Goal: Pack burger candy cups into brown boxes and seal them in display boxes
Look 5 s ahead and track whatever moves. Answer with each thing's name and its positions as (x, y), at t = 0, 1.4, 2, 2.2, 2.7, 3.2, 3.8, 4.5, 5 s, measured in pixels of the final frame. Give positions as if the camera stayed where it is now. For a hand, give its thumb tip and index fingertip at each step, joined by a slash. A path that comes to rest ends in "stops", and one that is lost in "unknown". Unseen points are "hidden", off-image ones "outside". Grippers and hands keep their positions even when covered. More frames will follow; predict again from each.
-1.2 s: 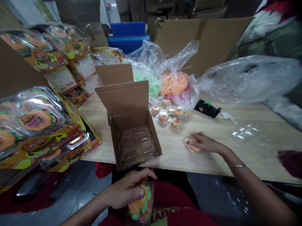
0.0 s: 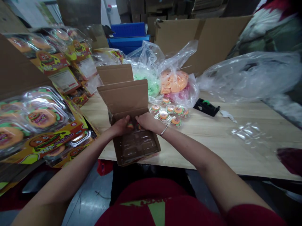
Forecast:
burger candy cup: (163, 116) (163, 116) (174, 122) (135, 123) (129, 142) stops
burger candy cup: (175, 122) (178, 126) (181, 131) (181, 131) (181, 131) (181, 131) (181, 131) (179, 131) (154, 138)
burger candy cup: (179, 110) (179, 110) (178, 111) (178, 117) (138, 134) (136, 131) (141, 135) (144, 137) (144, 137)
left hand: (131, 129)/(129, 123) (154, 123)/(155, 117) (172, 128)/(170, 116) (143, 131)/(136, 120) (132, 148)/(129, 135) (130, 147)/(127, 133) (129, 148)/(127, 134) (133, 146)/(132, 133) (158, 140)/(150, 126)
right hand: (141, 121)/(139, 120) (177, 117)/(174, 113) (175, 113)/(177, 107) (176, 117)/(177, 110) (145, 135)/(143, 129) (139, 136)/(139, 128) (141, 133)/(138, 130) (173, 129)/(172, 122) (174, 122)/(171, 115)

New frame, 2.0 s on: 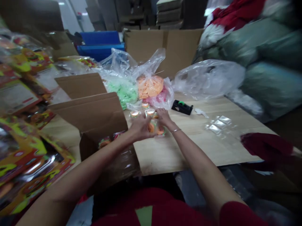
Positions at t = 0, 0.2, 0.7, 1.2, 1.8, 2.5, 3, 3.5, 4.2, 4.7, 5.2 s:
burger candy cup: (151, 127) (107, 137) (105, 158) (105, 158) (105, 158) (101, 158) stops
burger candy cup: (160, 131) (160, 131) (160, 131) (160, 131) (160, 131) (159, 135) (126, 151) (104, 172) (102, 172) hidden hidden
burger candy cup: (156, 116) (157, 121) (113, 148) (111, 144) (117, 149) stops
burger candy cup: (163, 116) (163, 116) (163, 116) (163, 116) (163, 116) (163, 116) (163, 116) (160, 126) (157, 136) (121, 150) (126, 163)
left hand: (149, 135)/(147, 122) (118, 145)/(108, 133) (110, 164)/(105, 150) (107, 165)/(103, 148) (106, 165)/(103, 149) (109, 163)/(107, 148) (131, 153)/(123, 138) (106, 178)/(116, 165) (111, 172)/(111, 156) (124, 157)/(118, 143) (128, 165)/(129, 159)
right hand: (154, 118)/(155, 111) (155, 121)/(155, 114) (120, 148)/(118, 141) (116, 150)/(116, 140) (117, 146)/(115, 143) (153, 134)/(151, 128) (150, 128)/(147, 122) (158, 127)/(161, 124) (158, 140)/(158, 132) (139, 162)/(139, 145) (182, 132)/(181, 129)

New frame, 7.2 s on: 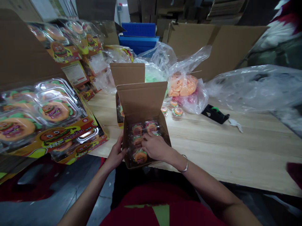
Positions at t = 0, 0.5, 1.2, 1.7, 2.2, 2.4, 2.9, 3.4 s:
open cardboard display box: (144, 127) (146, 126) (146, 126) (146, 126) (146, 126) (146, 126) (146, 126) (160, 126)
clear plastic divider tray: (144, 141) (145, 137) (145, 137) (146, 137) (145, 137) (148, 143) (148, 143) (159, 141)
burger candy cup: (173, 105) (173, 105) (173, 105) (173, 105) (173, 105) (173, 105) (177, 111) (182, 118)
left hand: (130, 146)/(127, 130) (137, 160)/(143, 149) (140, 159)/(144, 147) (138, 161)/(144, 150) (142, 158)/(143, 147) (141, 164)/(143, 147) (136, 162)/(143, 151) (150, 159)/(157, 147)
right hand: (143, 146)/(143, 145) (143, 149)/(143, 148) (159, 147)/(156, 143) (169, 158)/(163, 148) (157, 162)/(161, 144) (171, 147)/(167, 144) (162, 103)/(172, 97) (183, 121)/(180, 119)

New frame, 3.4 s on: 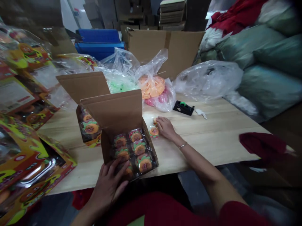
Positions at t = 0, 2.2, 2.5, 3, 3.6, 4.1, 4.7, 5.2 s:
clear plastic divider tray: (133, 153) (130, 151) (126, 156) stops
burger candy cup: hidden (171, 112) (163, 110) (114, 137) stops
burger candy cup: (155, 121) (156, 123) (156, 123) (156, 123) (155, 122) (131, 132) stops
burger candy cup: (154, 131) (154, 131) (154, 131) (154, 131) (154, 131) (154, 131) (166, 138) (166, 142)
right hand: (156, 124)/(154, 122) (169, 112)/(174, 110) (160, 113)/(167, 108) (115, 140)/(114, 133) (153, 128)/(156, 120) (129, 135)/(123, 124) (166, 141)/(168, 134) (166, 136)/(168, 132)

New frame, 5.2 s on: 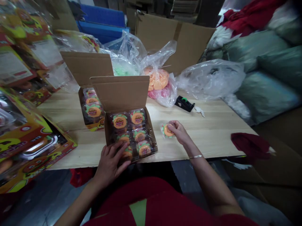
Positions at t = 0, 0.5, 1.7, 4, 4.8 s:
open cardboard display box: (127, 121) (127, 121) (131, 128) (242, 101) (301, 117)
burger candy cup: (168, 130) (126, 151) (120, 134) (120, 134) hidden
left hand: (127, 158)/(128, 143) (126, 154)/(126, 138) (121, 139)/(114, 131) (156, 155)/(164, 144) (138, 165)/(142, 150)
right hand: (167, 125)/(169, 123) (131, 155)/(130, 137) (135, 124)/(134, 112) (245, 115)/(237, 117) (206, 144)/(207, 138)

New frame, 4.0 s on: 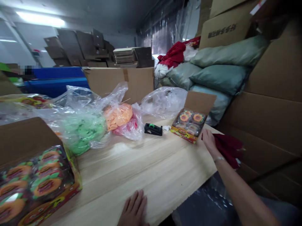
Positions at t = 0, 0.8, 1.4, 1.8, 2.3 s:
open cardboard display box: (193, 119) (200, 202) stops
left hand: (141, 225)/(146, 198) outside outside outside outside
right hand: (204, 129)/(200, 131) (188, 175)/(189, 165) unknown

